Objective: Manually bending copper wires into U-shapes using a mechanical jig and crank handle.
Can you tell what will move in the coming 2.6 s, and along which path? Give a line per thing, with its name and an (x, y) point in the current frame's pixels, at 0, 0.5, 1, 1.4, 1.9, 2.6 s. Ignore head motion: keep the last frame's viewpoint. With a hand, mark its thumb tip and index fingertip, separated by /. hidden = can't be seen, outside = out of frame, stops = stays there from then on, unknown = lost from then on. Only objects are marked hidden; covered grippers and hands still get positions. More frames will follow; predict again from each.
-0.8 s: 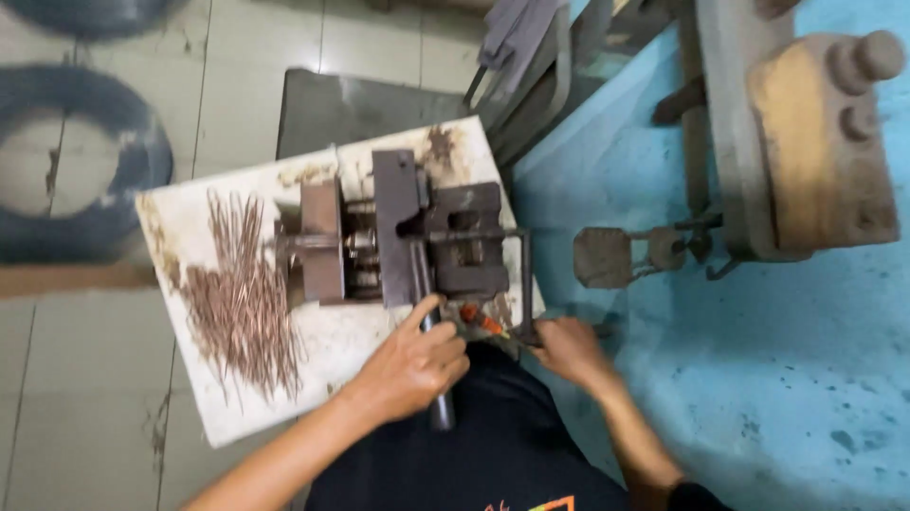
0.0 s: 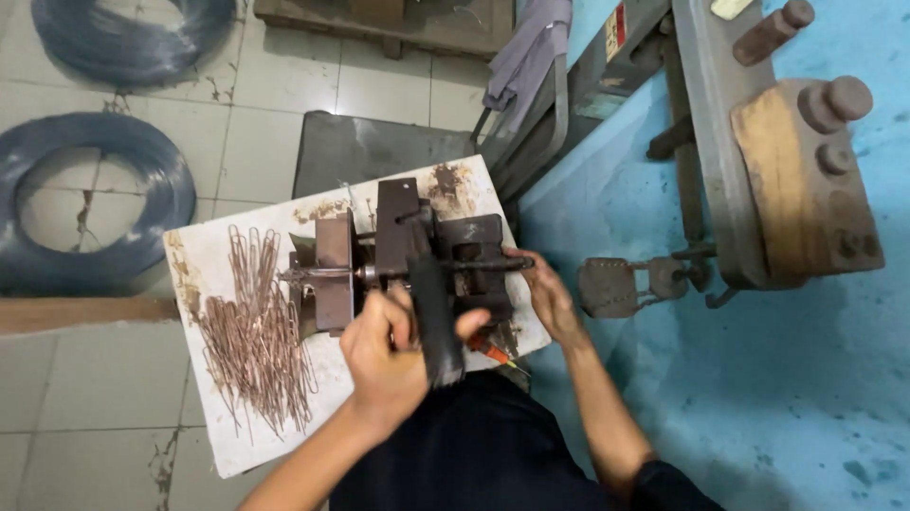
hinged jig lever with black handle: (421, 273) (347, 109) stops
metal crank handle: (515, 264) (533, 264) (505, 263) stops
small bunch of copper wires: (321, 274) (321, 274) (359, 277) (292, 280) (307, 280) (264, 266)
left hand: (477, 323)/(401, 349) (499, 288)/(496, 272) (339, 266)/(341, 261) (262, 287)/(264, 275) (271, 314)/(268, 300) (234, 266)/(199, 260)
right hand: (529, 276)/(510, 258) (544, 246)/(540, 252) (428, 258)/(428, 223) (325, 297)/(304, 262) (328, 298)/(306, 265) (326, 293)/(314, 248)

